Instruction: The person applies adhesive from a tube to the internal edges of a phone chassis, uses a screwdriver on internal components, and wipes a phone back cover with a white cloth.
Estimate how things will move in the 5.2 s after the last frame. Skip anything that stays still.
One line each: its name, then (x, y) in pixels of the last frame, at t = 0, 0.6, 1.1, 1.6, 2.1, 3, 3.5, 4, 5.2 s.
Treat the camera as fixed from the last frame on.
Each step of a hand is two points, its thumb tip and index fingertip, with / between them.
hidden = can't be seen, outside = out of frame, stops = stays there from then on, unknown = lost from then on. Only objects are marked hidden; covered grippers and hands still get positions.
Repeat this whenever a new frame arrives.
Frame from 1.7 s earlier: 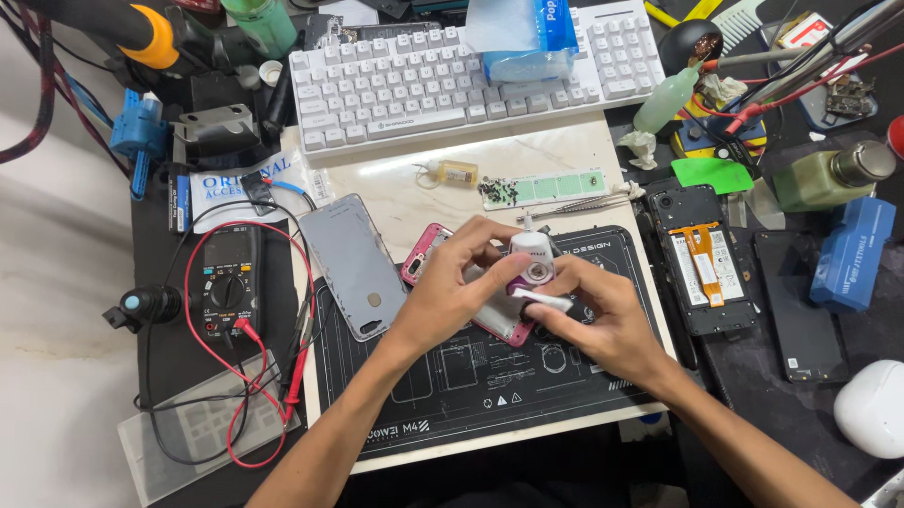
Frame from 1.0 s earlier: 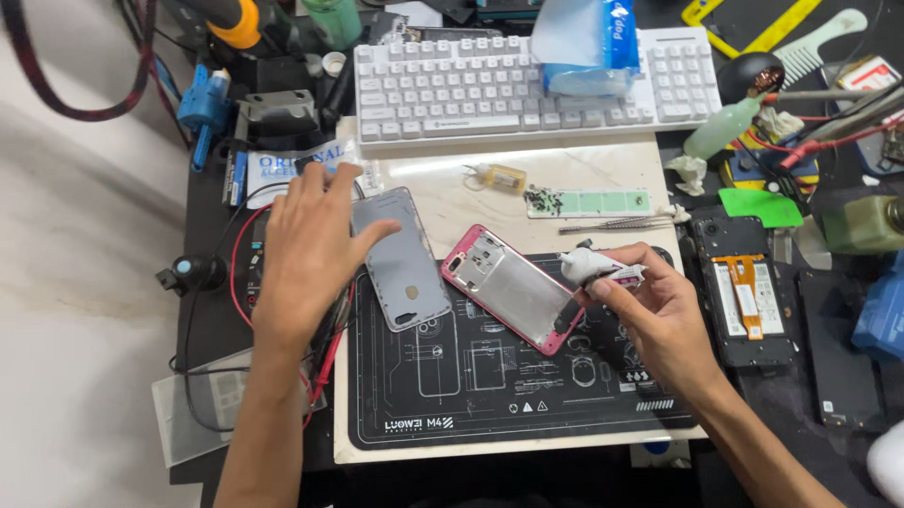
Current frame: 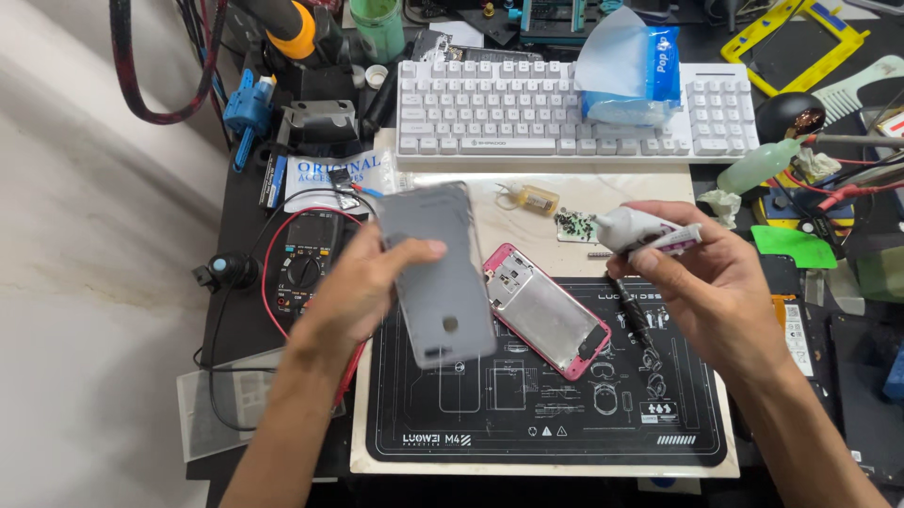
white adhesive tube: (644, 233) (599, 285) (585, 297) (578, 306) (578, 307) (606, 287) (598, 305) (594, 319) (590, 321)
grey phone back cover: (436, 275) (511, 370) (509, 385) (512, 393) (512, 396) (508, 397) (510, 402) (516, 410) (518, 412)
left hand: (444, 242)/(451, 204) (494, 276)/(570, 330) (498, 290)/(574, 342) (494, 276)/(582, 341) (494, 277)/(586, 344) (486, 278)/(581, 344) (490, 281)/(584, 351) (503, 290)/(596, 363) (505, 294)/(588, 375)
right hand: (644, 256)/(628, 217) (586, 308)/(572, 256) (586, 305)/(563, 271) (592, 315)/(561, 278) (598, 316)/(566, 279) (595, 285)/(588, 268) (592, 300)/(577, 279) (591, 312)/(575, 296) (593, 321)/(572, 299)

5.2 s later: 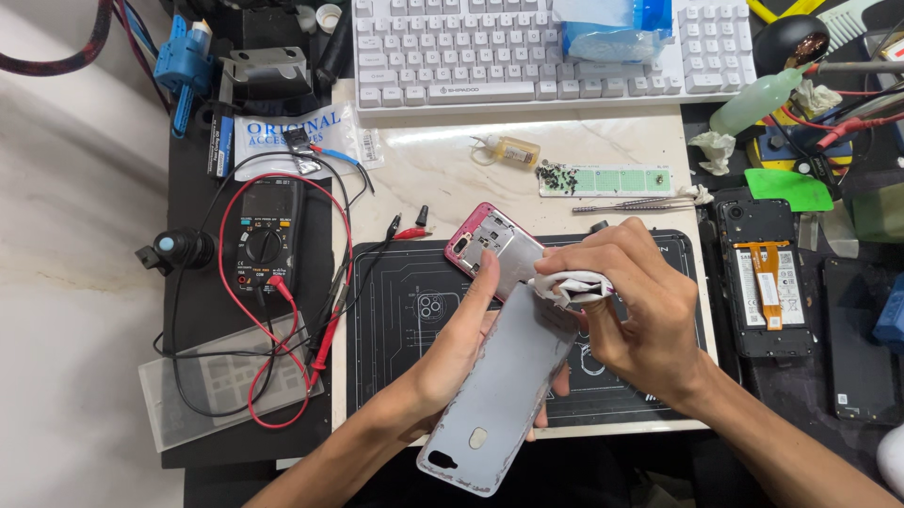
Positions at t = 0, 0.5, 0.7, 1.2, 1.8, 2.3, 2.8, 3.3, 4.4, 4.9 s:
grey phone back cover: (497, 388) (495, 386) (495, 385) (494, 383) (491, 382) (491, 380) (487, 375) (485, 373) (476, 368) (474, 365)
left hand: (480, 261)/(573, 341) (478, 257)/(581, 327) (476, 255)/(578, 327) (474, 254)/(579, 325) (474, 251)/(569, 333) (470, 248)/(562, 338) (469, 242)/(560, 337) (468, 245)/(555, 329) (479, 248)/(552, 321) (474, 247)/(547, 318)

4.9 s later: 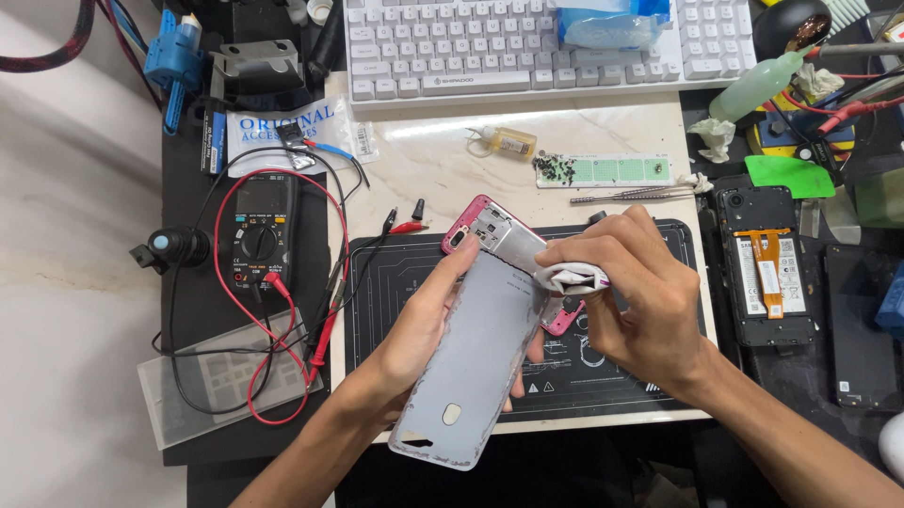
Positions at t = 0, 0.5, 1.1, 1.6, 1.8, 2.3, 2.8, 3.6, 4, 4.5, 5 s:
white adhesive tube: (572, 278) (574, 278) (574, 277) (574, 276) (574, 276) (572, 276) (567, 279) (560, 282) (557, 285) stops
grey phone back cover: (469, 360) (465, 357) (460, 354) (459, 349) (459, 348) (458, 346) (457, 342) stops
left hand: (466, 241)/(542, 311) (462, 238)/(539, 315) (455, 232)/(535, 305) (452, 231)/(534, 292) (451, 231)/(532, 284) (451, 229)/(532, 276) (445, 228)/(525, 278) (445, 225)/(521, 276) (446, 224)/(523, 274) (442, 223)/(521, 272) (441, 219)/(530, 262)
right hand: (586, 276)/(555, 256) (598, 279)/(555, 253) (604, 281)/(558, 254) (606, 281)/(560, 251) (606, 281)/(560, 251) (604, 279)/(559, 255) (596, 278)/(551, 257) (578, 279)/(541, 263) (578, 284)/(538, 266) stops

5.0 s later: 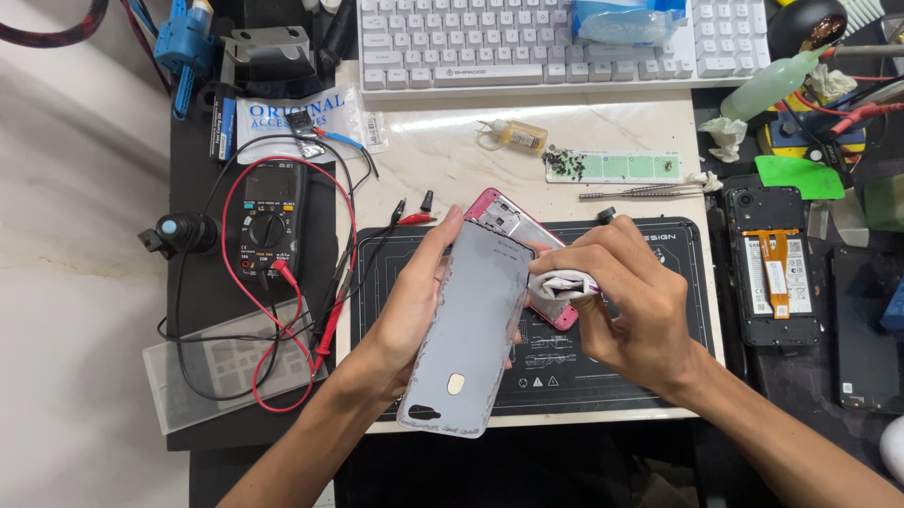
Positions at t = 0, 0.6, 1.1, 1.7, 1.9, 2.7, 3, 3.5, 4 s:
white adhesive tube: (562, 285) (559, 290) (558, 294) (553, 297) (552, 299) (546, 305) (544, 308) (540, 310) (538, 313)
grey phone back cover: (465, 329) (466, 327) (468, 325) (466, 322) (466, 322) (465, 315) (465, 313) stops
left hand: (451, 210)/(539, 257) (453, 207)/(543, 249) (451, 205)/(543, 244) (447, 203)/(542, 242) (446, 202)/(540, 241) (443, 199)/(535, 236) (440, 201)/(533, 235) (436, 197)/(529, 228) (432, 193)/(527, 222)
right hand: (583, 284)/(545, 265) (573, 285)/(542, 268) (577, 288)/(539, 271) (559, 290)/(536, 275) (558, 292)/(534, 276) (540, 299)/(525, 282) (541, 300)/(524, 286) (535, 308)/(519, 292) (529, 313)/(516, 294)

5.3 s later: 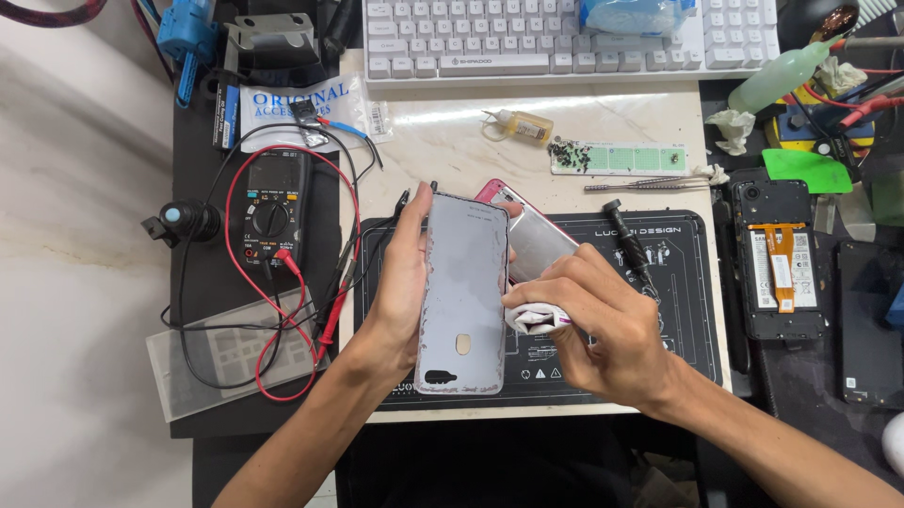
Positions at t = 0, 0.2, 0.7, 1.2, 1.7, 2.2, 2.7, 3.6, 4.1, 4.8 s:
white adhesive tube: (538, 319) (538, 320) (536, 322) (534, 326) (532, 329) (530, 331) (528, 331) (525, 338) (523, 340) (521, 345)
grey phone back cover: (463, 294) (463, 291) (461, 288) (458, 284) (453, 278) (450, 275) (446, 271) (443, 265) (448, 266) (451, 269)
left hand: (423, 185)/(518, 211) (419, 185)/(514, 208) (410, 185)/(505, 203) (402, 183)/(491, 203) (394, 180)/(496, 191) (389, 177)/(488, 185) (386, 179)/(481, 184) (381, 176)/(477, 177) (384, 179)/(479, 181) (387, 180)/(482, 178)
right hand: (525, 317)/(513, 298) (527, 318)/(514, 301) (535, 316)/(512, 302) (530, 322)/(509, 305) (530, 323)/(509, 306) (530, 325)/(507, 309) (527, 328)/(506, 312) (544, 335)/(504, 317) (528, 335)/(503, 320) (539, 332)/(500, 322)

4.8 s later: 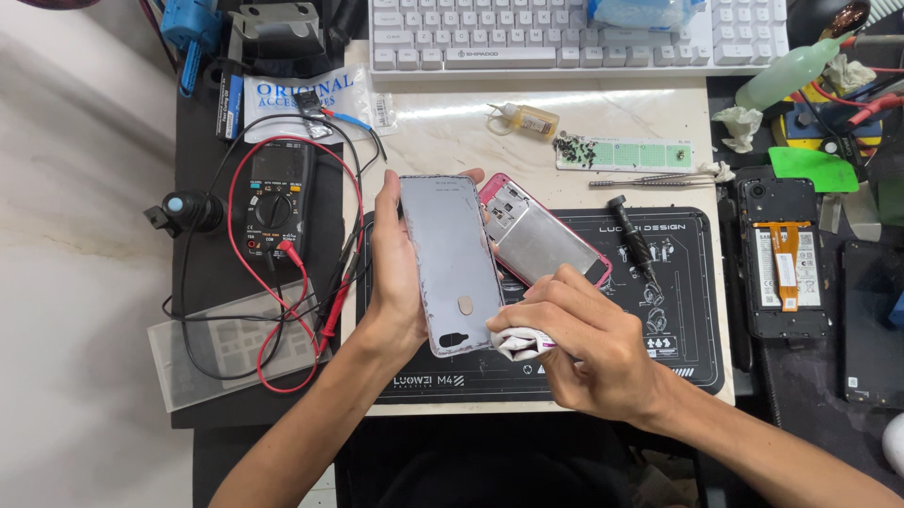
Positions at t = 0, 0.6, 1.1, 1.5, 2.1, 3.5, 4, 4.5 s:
white adhesive tube: (523, 343) (522, 349) (518, 353) (518, 355) (513, 362) (508, 376) (509, 373) (511, 367)
grey phone back cover: (452, 265) (454, 268) (457, 268) (462, 269) (466, 273) (483, 281) (485, 286) (489, 291)
left hand: (389, 175)/(485, 173) (384, 182)/(481, 174) (386, 184)/(482, 175) (390, 186)/(485, 175) (394, 193)/(485, 185) (413, 200)/(508, 191) (416, 201)/(512, 198) (422, 204)/(519, 204)
right hand: (541, 330)/(503, 319) (552, 338)/(502, 325) (555, 341)/(499, 328) (552, 345)/(499, 329) (548, 353)/(493, 335) (548, 368)/(490, 348) (546, 365)/(491, 342) (543, 358)/(493, 337)

